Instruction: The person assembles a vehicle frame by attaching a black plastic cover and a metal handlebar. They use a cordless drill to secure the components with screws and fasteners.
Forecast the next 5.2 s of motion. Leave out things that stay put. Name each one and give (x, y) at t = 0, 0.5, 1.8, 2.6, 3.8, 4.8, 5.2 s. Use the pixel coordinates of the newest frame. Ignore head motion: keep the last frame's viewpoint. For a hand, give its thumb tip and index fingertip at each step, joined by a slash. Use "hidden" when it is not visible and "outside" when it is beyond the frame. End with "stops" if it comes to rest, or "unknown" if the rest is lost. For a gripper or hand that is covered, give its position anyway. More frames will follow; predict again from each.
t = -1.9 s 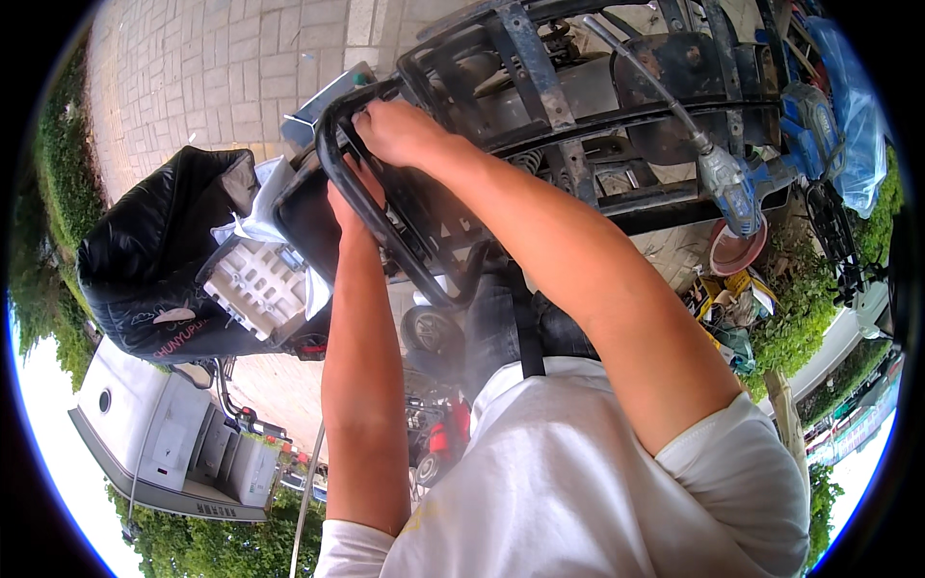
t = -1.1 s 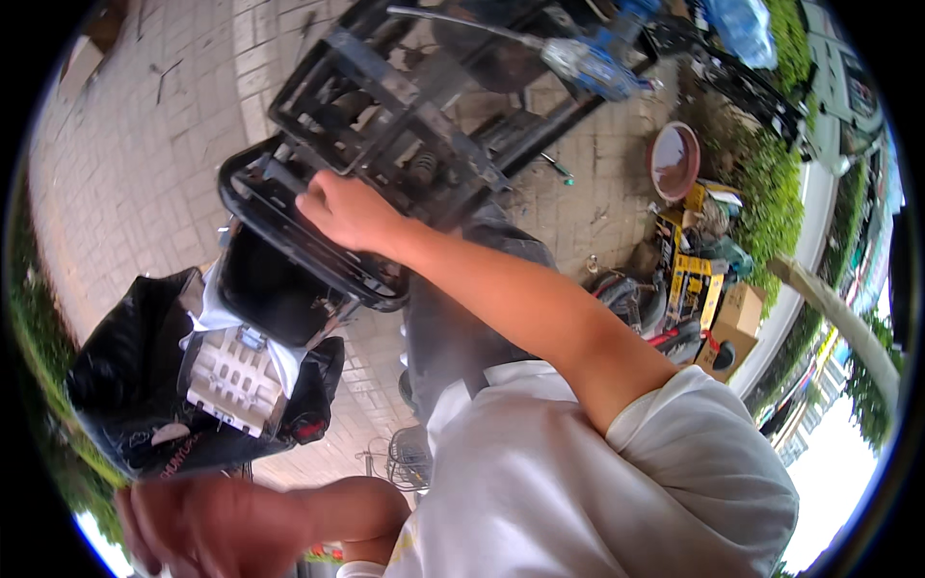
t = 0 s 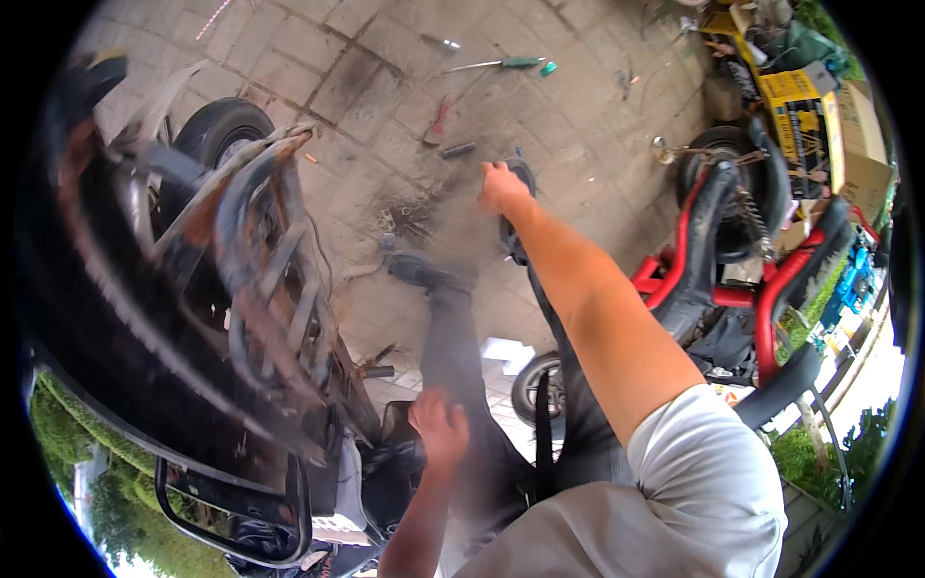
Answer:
long screwdriver bit: (50, 343) (50, 343) (50, 343) (72, 439) hidden hidden hidden
left hand: (454, 407)/(445, 393) (444, 397)/(430, 385) (186, 497)/(192, 495) unknown
right hand: (483, 192)/(485, 174) (462, 147)/(462, 143) unknown

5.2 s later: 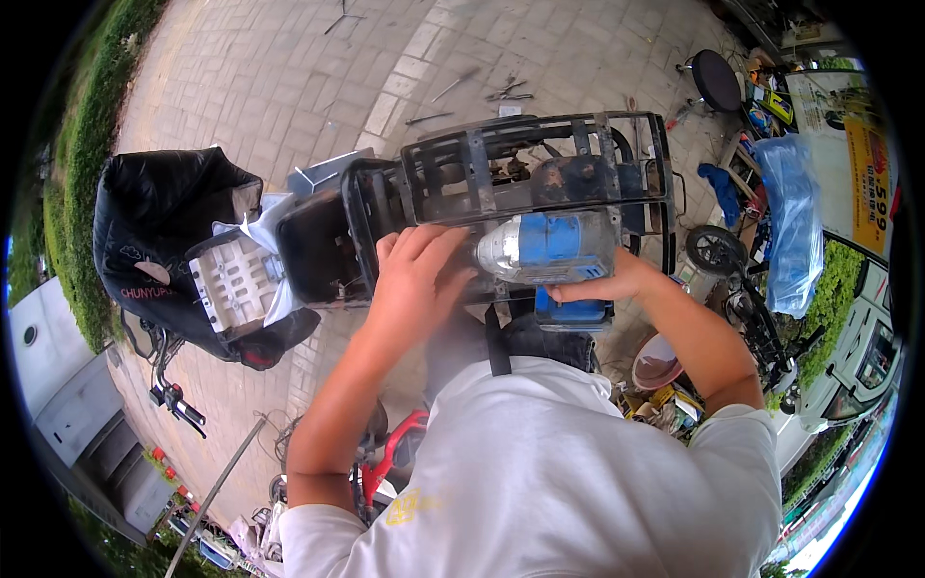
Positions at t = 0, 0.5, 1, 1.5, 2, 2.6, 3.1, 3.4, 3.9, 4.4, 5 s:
blue cordless impact driver: (552, 256) (538, 261) (515, 224) (456, 209) (455, 195) (451, 196) (450, 200) (449, 197) (449, 199) (448, 198) (448, 215)
dark deep socket: (462, 242) (447, 207) (435, 179) (392, 177) (386, 176) (384, 176) (383, 177) (382, 174) (383, 174) (382, 174) (389, 185)
left hand: (468, 272)/(465, 241) (438, 259)/(445, 247) (291, 177)/(282, 171) (351, 205)/(355, 214) (354, 207)/(361, 218) unknown
right hand: (558, 299)/(542, 273) (542, 304)/(527, 273) (503, 238)/(498, 231) (451, 198)/(439, 205) (448, 186)/(437, 196) (444, 184)/(433, 196) (442, 188)/(431, 199) (442, 185)/(432, 197) (442, 188)/(431, 198) (441, 188)/(430, 197) (444, 203)/(435, 214)

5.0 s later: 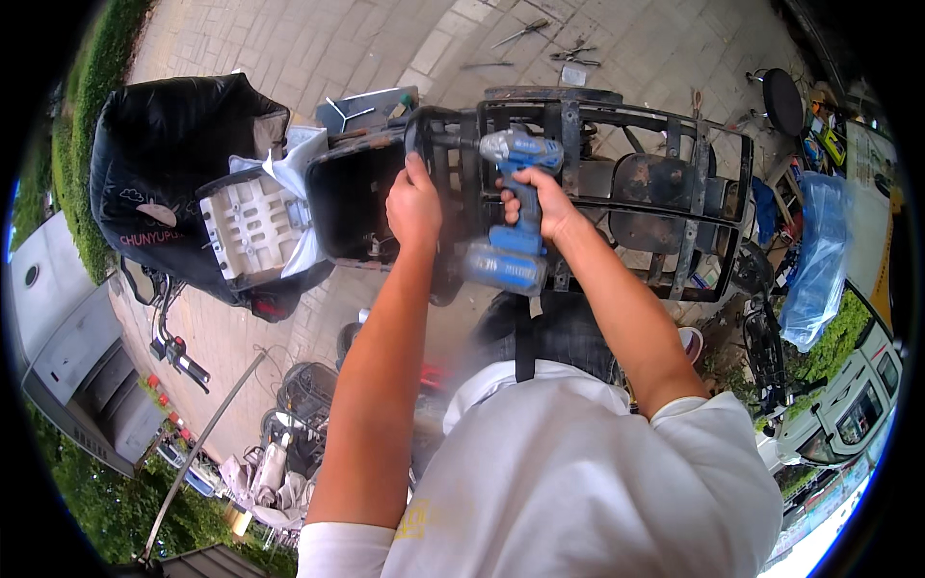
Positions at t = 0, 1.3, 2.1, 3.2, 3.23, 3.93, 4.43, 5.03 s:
blue cordless impact driver: (517, 188) (523, 313) (524, 304) (575, 328) (591, 337) (697, 416) (726, 410) (735, 403)
dark deep socket: (452, 142) (464, 270) (460, 267) (509, 268) (532, 267) (719, 356) (750, 365) (765, 357)
left hand: (414, 156)/(419, 173) (405, 142)/(419, 162) (406, 141)/(417, 159) (401, 133)/(407, 154) (402, 132)/(408, 154) (378, 189)/(361, 173) (497, 381)/(481, 375) (510, 299)/(489, 290)
right hand: (515, 174)/(502, 184) (517, 313)/(511, 312) (518, 299)/(511, 304) (572, 339)/(561, 326) (587, 346)/(576, 329) (697, 414)/(697, 399) (727, 409)/(726, 399) (740, 400)/(737, 391)

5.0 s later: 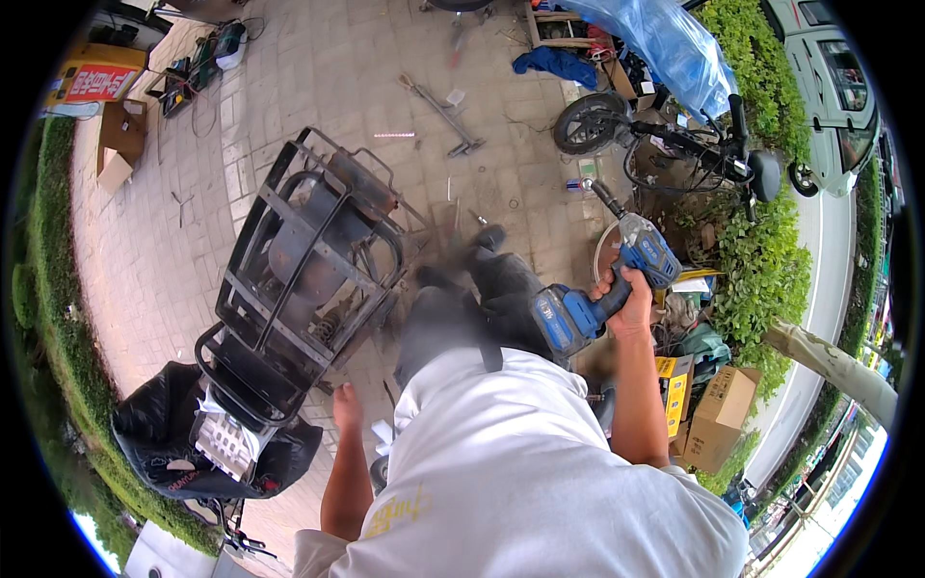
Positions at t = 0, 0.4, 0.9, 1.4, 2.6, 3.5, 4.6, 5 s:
blue cordless impact driver: (626, 275) (591, 144) (572, 60) (523, 132) (504, 140) (504, 143) (515, 64) (481, 88)
dark deep socket: (603, 194) (548, 83) (527, 29) hidden (479, 133) (480, 138) (513, 69) (458, 92)
short metal socket adapter: hidden hidden hidden hidden (456, 166) (402, 145) hidden hidden
left hand: (348, 383)/(344, 385) (387, 366)/(387, 372) (455, 203)/(451, 214) (456, 198)/(450, 204) (453, 171)/(449, 169) (406, 143)/(401, 153) (497, 59)/(518, 76) (464, 80)/(483, 87)
right hand: (625, 268)/(616, 260) (589, 136)/(582, 137) (567, 51)/(563, 55) (517, 125)/(518, 129) (496, 143)/(498, 143) (497, 142)/(497, 145) (532, 70)/(533, 71) (546, 71)/(552, 71)

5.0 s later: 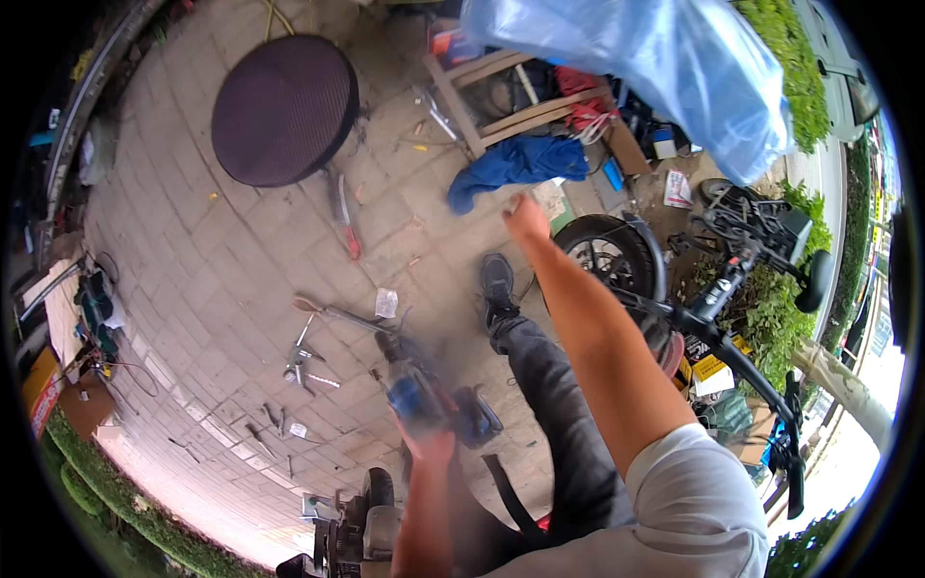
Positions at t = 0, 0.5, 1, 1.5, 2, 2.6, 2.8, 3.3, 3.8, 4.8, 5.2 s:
blue cordless impact driver: (426, 400) (432, 400) (280, 479) outside outside hidden hidden (156, 575) hidden (199, 548) (202, 508)
dark deep socket: (386, 344) (391, 337) (369, 340) (337, 344) (291, 349) (270, 272) (206, 314) (253, 407) (219, 425) stops
blue cloth: (515, 166) (513, 184) (642, 502) (728, 533) (754, 554) hidden hidden hidden hidden hidden hidden
left hand: (396, 402)/(427, 385) (395, 396)/(424, 375) (262, 426)/(308, 418) (620, 541)/(619, 514) outside unknown
right hand: (504, 211)/(513, 198) (538, 200)/(550, 212) (631, 494)/(625, 485) (740, 530)/(728, 529) outside/(604, 552) outside outside outside unknown

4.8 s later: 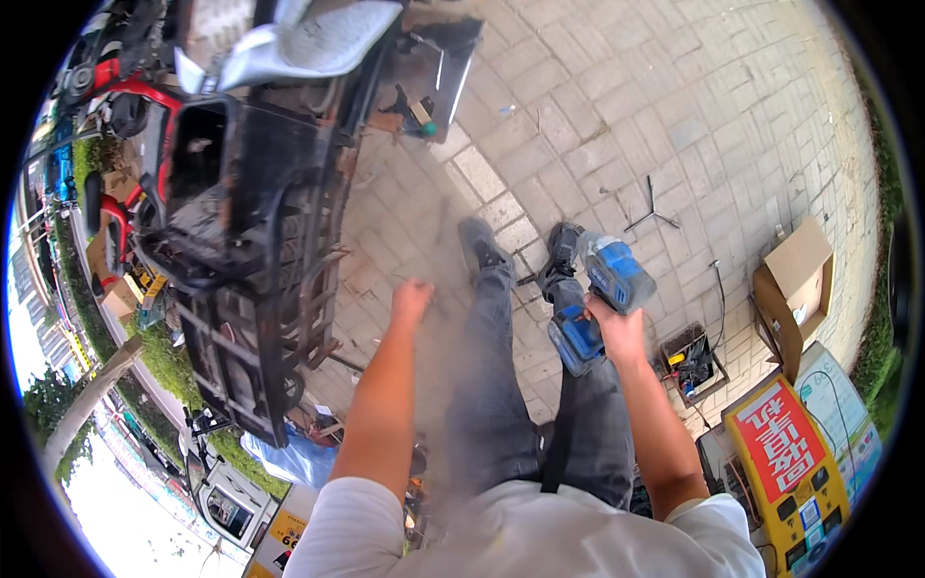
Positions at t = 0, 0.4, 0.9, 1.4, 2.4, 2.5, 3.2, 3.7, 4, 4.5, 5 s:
blue cordless impact driver: (604, 292) (572, 269) (554, 254) (401, 216) (116, 186) (114, 213) (226, 141) (342, 16) (293, 85) (231, 161) (315, 306)
short metal socket adapter: hidden (440, 202) (412, 209) (307, 241) (167, 321) (168, 335) (224, 236) (286, 169) (400, 293) (471, 362) (501, 351)
left hand: (433, 286)/(423, 284) (443, 212)/(432, 209) (457, 210)/(453, 201) (301, 270)/(301, 232) (161, 342)/(180, 310) (160, 360)/(182, 336) (233, 264)/(230, 221) (295, 163)/(277, 138) (300, 242)/(269, 216) (472, 356)/(466, 361) (491, 346)/(501, 345)
right hand: (588, 298)/(594, 285) (558, 277)/(562, 274) (537, 272)/(543, 259) (411, 286)/(404, 225) (106, 192)/(127, 183) (104, 222)/(128, 207) (226, 139)/(225, 114) outside (321, 34)/(294, 70) (268, 179)/(248, 176) (346, 325)/(328, 305)

